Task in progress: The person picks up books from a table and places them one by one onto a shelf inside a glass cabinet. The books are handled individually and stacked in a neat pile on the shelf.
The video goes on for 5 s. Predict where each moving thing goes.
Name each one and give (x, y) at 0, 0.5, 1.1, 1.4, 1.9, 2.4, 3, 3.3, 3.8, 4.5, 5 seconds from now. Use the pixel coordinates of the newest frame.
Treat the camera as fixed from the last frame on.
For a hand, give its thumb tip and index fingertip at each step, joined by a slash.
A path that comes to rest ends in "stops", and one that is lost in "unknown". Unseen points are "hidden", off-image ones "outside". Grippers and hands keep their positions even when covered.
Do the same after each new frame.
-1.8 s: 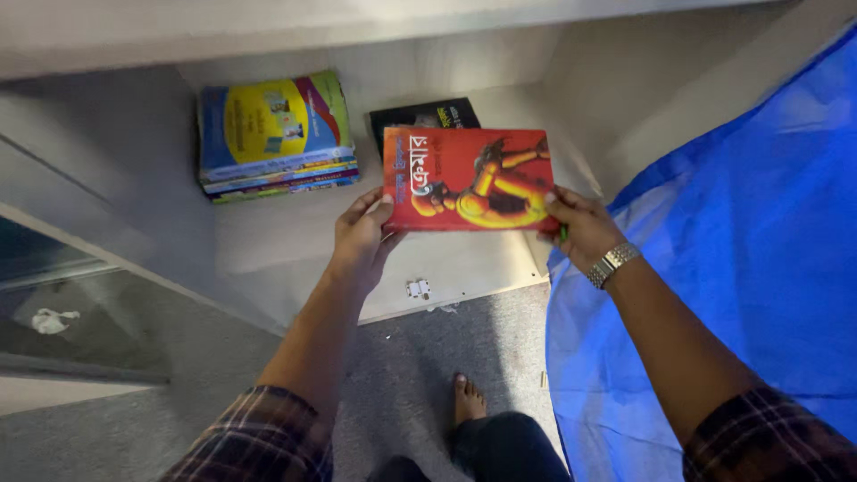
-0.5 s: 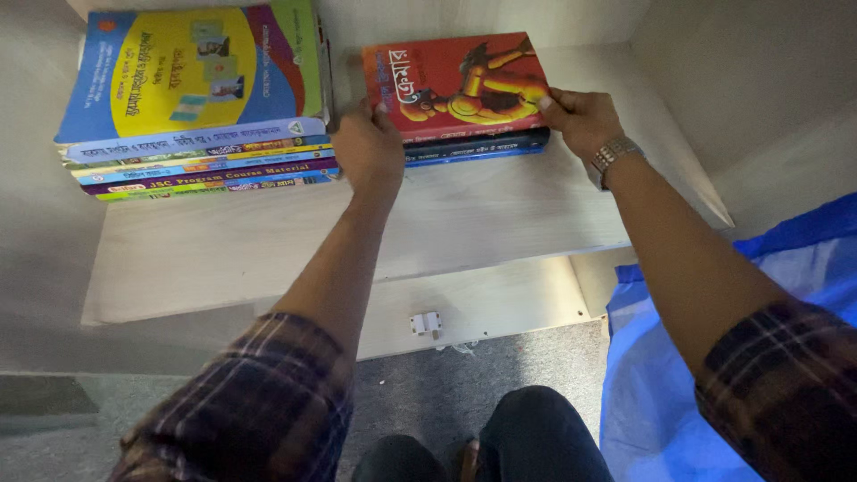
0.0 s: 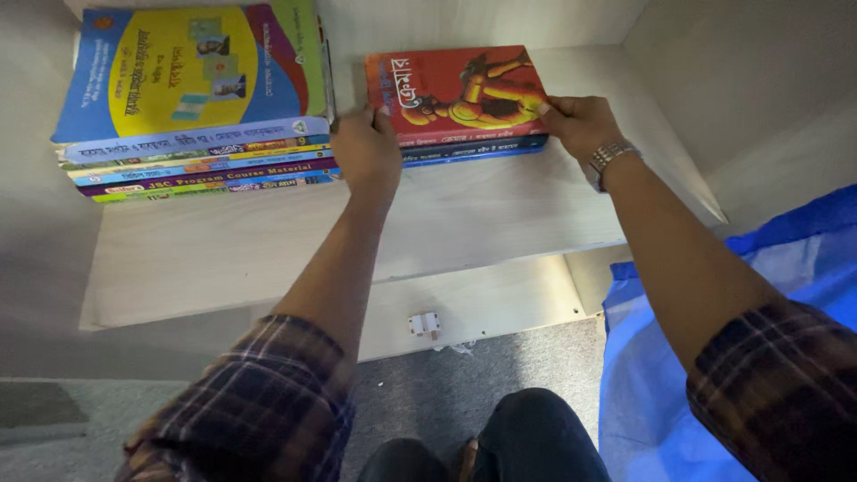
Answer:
left hand: (383, 109)/(378, 118) (365, 106)/(348, 108) (280, 85)/(327, 170) unknown
right hand: (539, 107)/(536, 100) (568, 107)/(579, 122) (672, 108)/(665, 102) (800, 84)/(757, 86) unknown

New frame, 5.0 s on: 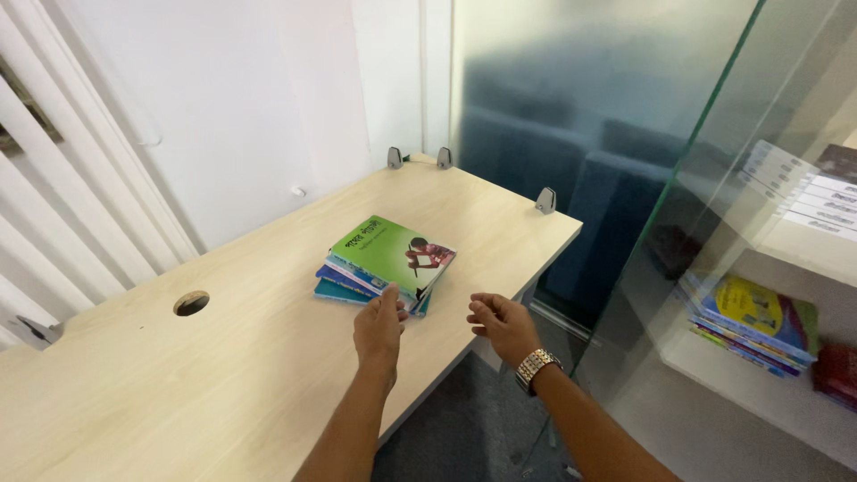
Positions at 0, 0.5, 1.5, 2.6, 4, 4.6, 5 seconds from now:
green book with child on cover: (391, 256) (391, 256) (401, 263) (458, 277) (612, 449) outside outside
left hand: (392, 285)/(405, 307) (392, 265)/(398, 280) (366, 267)/(360, 281) (415, 262)/(425, 255) (570, 383)/(580, 354) outside/(766, 478) outside
right hand: (476, 303)/(470, 300) (462, 285)/(463, 285) (455, 260)/(457, 275) (504, 291)/(488, 298) outside/(670, 479) outside outside

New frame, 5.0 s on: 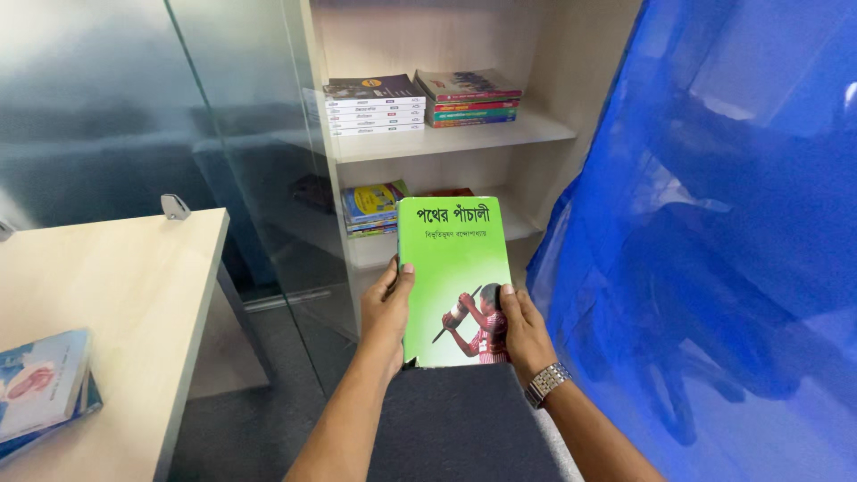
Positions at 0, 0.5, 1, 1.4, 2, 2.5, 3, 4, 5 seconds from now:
green book with child on cover: (454, 281) (503, 221) (504, 162) (515, 146) (507, 159) (481, 172) (463, 195) (451, 203) (449, 203)
left hand: (412, 267)/(407, 256) (457, 220)/(450, 207) (478, 182)/(468, 163) (488, 171)/(479, 158) (466, 171)/(465, 173) (447, 178)/(445, 189) (436, 211)/(431, 217) (428, 215)/(425, 218) (429, 218)/(427, 220)
right hand: (505, 285)/(489, 303) (542, 238)/(522, 251) (541, 193)/(525, 203) (544, 180)/(530, 193) (530, 188)/(519, 198) (510, 200)/(500, 207) (492, 234)/(489, 238) (478, 209)/(476, 211) (473, 205)/(474, 208)

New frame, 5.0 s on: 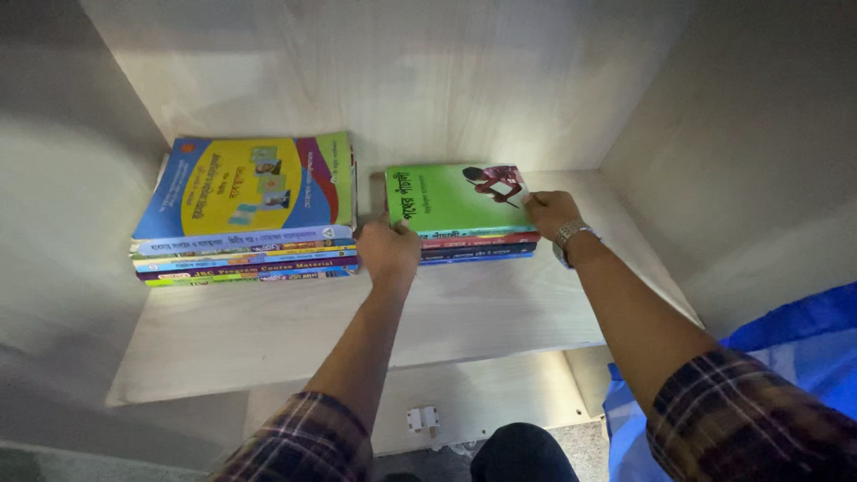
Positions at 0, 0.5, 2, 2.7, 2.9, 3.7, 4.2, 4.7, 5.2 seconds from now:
right hand: (525, 198)/(526, 203) (541, 197)/(542, 212) (828, 283)/(742, 260) unknown

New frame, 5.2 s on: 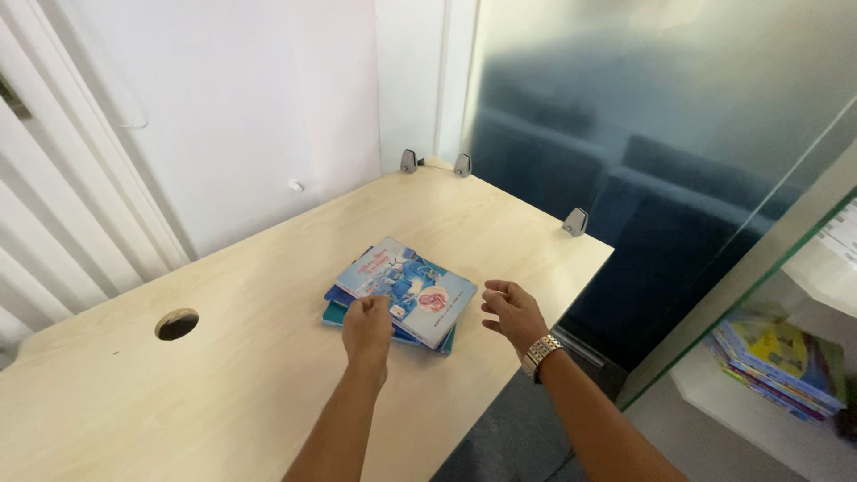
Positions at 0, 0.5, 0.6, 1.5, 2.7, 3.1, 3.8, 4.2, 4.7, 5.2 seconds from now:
light blue book with surgeons on cover: (407, 289) (408, 302) (404, 303) (455, 302) (588, 388) outside outside outside outside outside
left hand: (385, 298)/(384, 303) (361, 287)/(342, 288) (357, 293)/(332, 294) (422, 271)/(419, 280) (561, 357)/(572, 353) (724, 474)/(734, 469) outside outside outside outside
right hand: (487, 291)/(486, 286) (465, 288)/(472, 284) (457, 289)/(467, 286) (496, 296)/(492, 317) (671, 458)/(631, 460) outside outside outside outside outside

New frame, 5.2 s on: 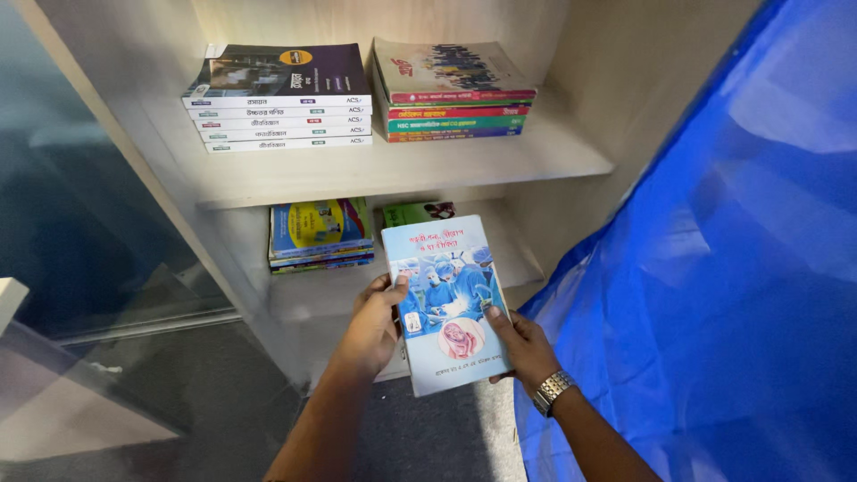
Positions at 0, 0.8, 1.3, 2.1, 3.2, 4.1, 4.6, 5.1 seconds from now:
light blue book with surgeons on cover: (447, 304) (425, 281) (424, 253) (424, 219) (426, 223) (419, 213) stops
left hand: (404, 280)/(410, 274) (386, 277)/(392, 280) (394, 272)/(391, 262) (397, 226)/(394, 223) (398, 228)/(394, 227) (404, 234)/(395, 227) (398, 239)/(381, 223) (359, 266)/(346, 249)
right hand: (492, 308)/(479, 325) (477, 301)/(479, 315) (466, 282)/(470, 272) (460, 216)/(464, 218) (454, 217)/(463, 221) (477, 221)/(476, 232) (474, 232)/(479, 225) (452, 249)/(451, 241)

